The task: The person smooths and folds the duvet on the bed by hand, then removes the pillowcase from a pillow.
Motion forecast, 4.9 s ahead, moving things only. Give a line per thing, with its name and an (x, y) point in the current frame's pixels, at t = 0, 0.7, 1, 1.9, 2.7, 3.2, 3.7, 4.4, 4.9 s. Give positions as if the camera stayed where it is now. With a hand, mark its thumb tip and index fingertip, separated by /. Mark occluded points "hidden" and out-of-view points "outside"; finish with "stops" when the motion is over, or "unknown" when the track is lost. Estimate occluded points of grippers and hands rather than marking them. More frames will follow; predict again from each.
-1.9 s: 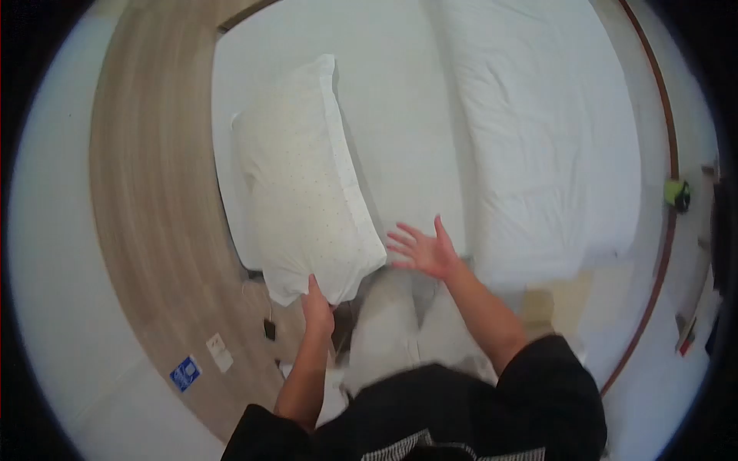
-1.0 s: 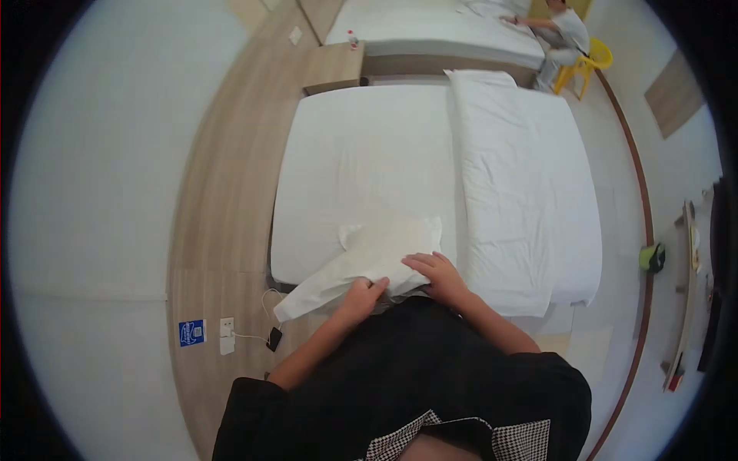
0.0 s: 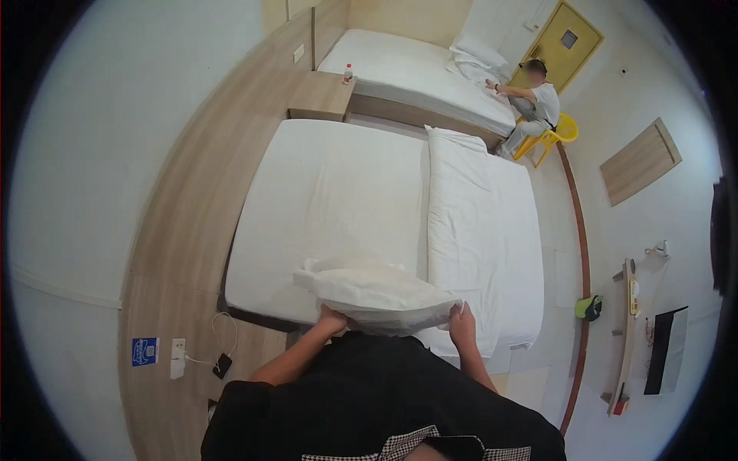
white pillow: (381, 297) (380, 282) (399, 265) (380, 297) (403, 306) (392, 311) (398, 308) (409, 309) (409, 314)
white dotted pillowcase: (381, 294) (377, 272) (390, 248) (380, 297) (403, 306) (392, 311) (398, 308) (409, 309) (409, 314)
left hand: (348, 310)/(348, 297) (373, 313)/(364, 298) (366, 278)/(357, 261) (372, 305)/(364, 298) (331, 299)/(326, 306) (344, 310)/(334, 308) (388, 310)/(382, 306) (410, 318)/(400, 319) (408, 324)/(395, 325)
right hand: (454, 306)/(456, 303) (418, 285)/(413, 274) (434, 245)/(426, 238) (405, 321)/(414, 321) (480, 309)/(479, 318) (435, 309)/(433, 307) (413, 302)/(422, 304) (446, 315)/(436, 319) (495, 351)/(497, 349)

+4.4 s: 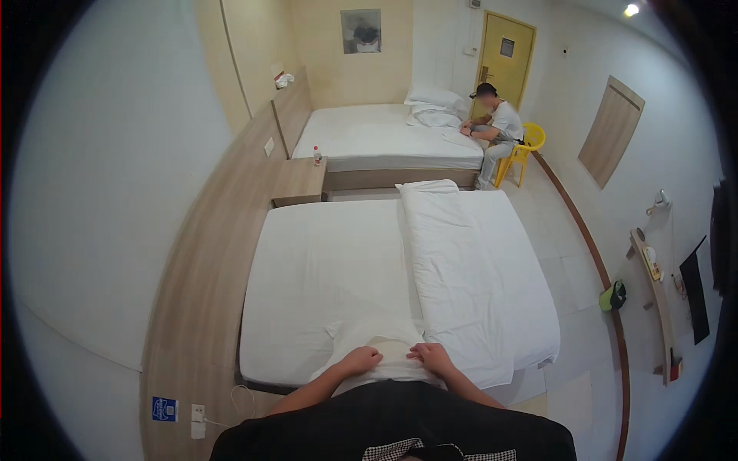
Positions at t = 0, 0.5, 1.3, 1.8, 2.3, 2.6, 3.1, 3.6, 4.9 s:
white pillow: (381, 348) (384, 353) (381, 350) (385, 342) (397, 343) (408, 344) (401, 349) (375, 354) (378, 339)
white dotted pillowcase: (381, 348) (384, 353) (381, 350) (385, 337) (398, 338) (409, 338) (403, 340) (379, 347) (377, 334)
left hand: (383, 355)/(377, 359) (383, 361)/(374, 365) (386, 361)/(380, 362) (405, 352)/(393, 354) (408, 336)/(398, 344) (397, 321)/(389, 329) (379, 335)/(377, 345) (361, 326)/(358, 337) (354, 375)/(344, 373)
right hand: (417, 346)/(410, 353) (480, 370)/(485, 368) (411, 356)/(411, 354) (402, 358)/(414, 370) (411, 347)/(421, 358) (398, 331)/(399, 339) (392, 377)/(409, 372) (382, 366)/(395, 367) (425, 296)/(429, 295)

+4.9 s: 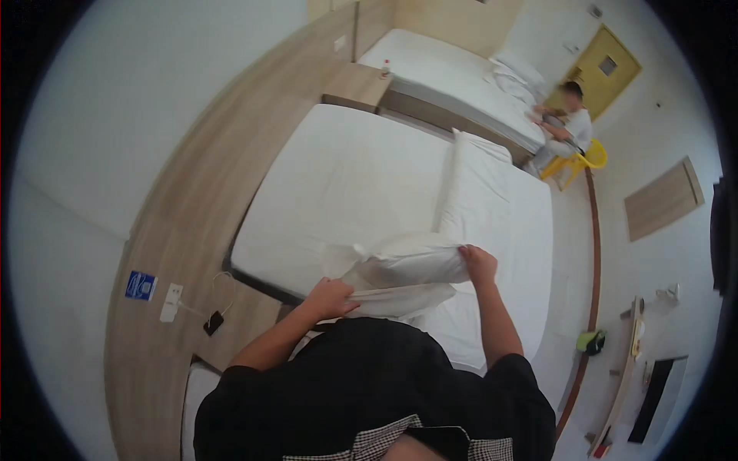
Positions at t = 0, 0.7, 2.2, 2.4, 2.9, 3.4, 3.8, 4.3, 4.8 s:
white pillow: (398, 277) (381, 288) (391, 304) (376, 309) (350, 316) (330, 313) (359, 304) (437, 292) (404, 279)
white dotted pillowcase: (398, 271) (381, 283) (408, 297) (418, 303) (429, 297) (413, 297) (440, 295) (458, 296) (433, 281)
left hand: (359, 306)/(347, 300) (381, 297)/(375, 275) (389, 280)/(388, 257) (348, 300)/(344, 280) (195, 364)/(193, 337) (158, 365)/(157, 360) (101, 331)/(109, 325) (193, 231)/(214, 219) (247, 202)/(265, 203)
right hand: (460, 251)/(463, 252) (399, 299)/(403, 267) (446, 291)/(456, 268) (447, 285)/(449, 272) (480, 254)/(482, 267) (498, 256)/(494, 271) (566, 241)/(556, 251) (625, 315)/(602, 325) (474, 275)/(479, 281)

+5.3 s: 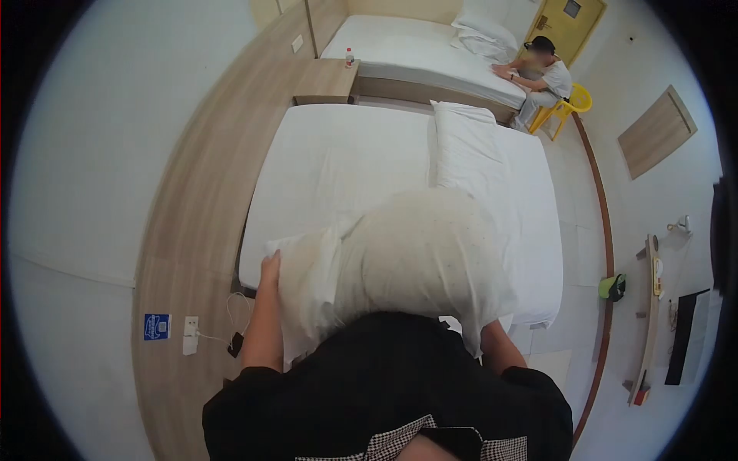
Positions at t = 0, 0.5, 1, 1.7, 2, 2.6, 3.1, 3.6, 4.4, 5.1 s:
white pillow: (392, 265) (398, 261) (416, 275) (389, 283) (381, 284) (392, 287) (405, 282) (397, 284) (414, 269) (410, 268)
white dotted pillowcase: (409, 256) (408, 248) (422, 272) (393, 272) (387, 274) (397, 275) (408, 261) (397, 289) (406, 298) (414, 300)
left hand: (281, 249)/(282, 255) (332, 251)/(338, 253) (400, 290)/(390, 256) (349, 288)/(357, 272) (341, 265)/(338, 252) (336, 264)/(341, 259) (341, 253)/(347, 246) (383, 294)/(386, 287) (406, 299)/(412, 287) (402, 305)/(403, 294)
right hand: (431, 308)/(433, 287) (412, 318)/(413, 285) (399, 309)/(399, 296) (431, 272)/(439, 237) (431, 266)/(434, 255) (458, 288)/(456, 283) (477, 260)/(473, 258) (414, 305)/(407, 277) (408, 311)/(399, 284) (424, 335)/(423, 309)

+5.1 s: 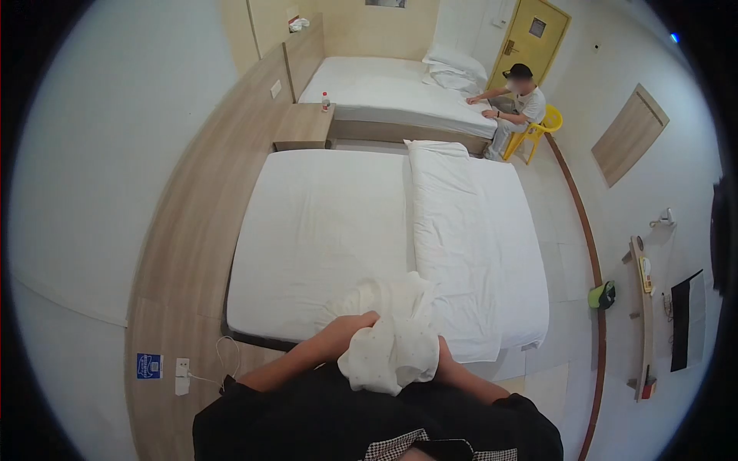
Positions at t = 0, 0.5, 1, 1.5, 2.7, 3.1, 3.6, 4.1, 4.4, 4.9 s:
white pillow: (381, 305) (381, 315) (375, 322) (400, 320) stops
white dotted pillowcase: (390, 334) (401, 335) (461, 340) (401, 294) (364, 309) (360, 308) (356, 311) (368, 269) (384, 272) (382, 331)
left hand: (379, 339)/(379, 330) (402, 350)/(408, 329) (370, 328)/(391, 310) (350, 270)/(371, 274) (316, 310)/(335, 313) (308, 304)/(328, 308) (312, 312)/(326, 320) (276, 256)/(289, 264) (267, 239)/(278, 258) (304, 315)/(311, 319)
right hand: (402, 365)/(400, 342) (381, 341)/(380, 312) (406, 313)/(415, 282) (424, 253)/(437, 242) (435, 305)/(450, 287) (448, 275)/(444, 279) (421, 269)/(424, 278) (479, 221)/(473, 222) (508, 241)/(507, 233) (463, 312)/(456, 326)

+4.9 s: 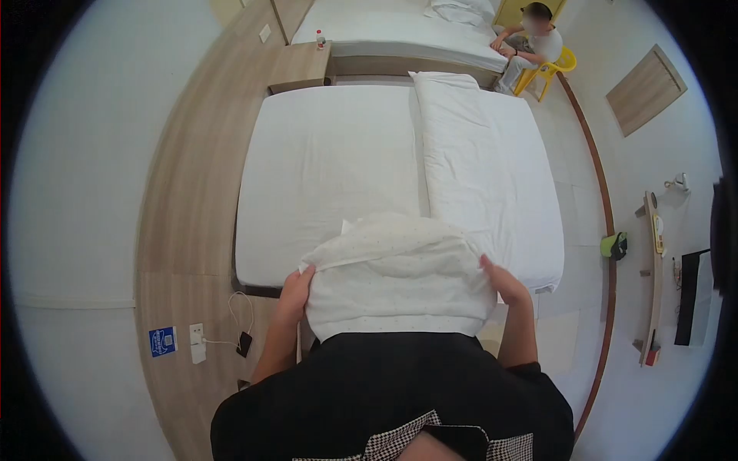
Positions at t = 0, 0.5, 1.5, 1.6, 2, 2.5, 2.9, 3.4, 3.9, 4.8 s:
white dotted pillowcase: (398, 277) (404, 280) (419, 250) (419, 253) (407, 259) (409, 264) (418, 260) (425, 251) (419, 236) (441, 228)
left hand: (311, 266)/(319, 268) (324, 266)/(325, 258) (320, 263)/(311, 248) (319, 261)/(310, 246) (318, 271)/(319, 255) (317, 296)/(321, 288) (288, 265)/(287, 252) (277, 274)/(269, 253) (246, 221)/(251, 214) (392, 72)/(399, 62)
right hand: (485, 255)/(476, 270) (483, 259)/(480, 259) (529, 220)/(534, 214) (525, 226)/(532, 222) (499, 260)/(497, 261) (503, 301)/(498, 297) (539, 268)/(539, 253) (570, 264)/(574, 252) (584, 216)/(583, 212) (477, 65)/(468, 64)

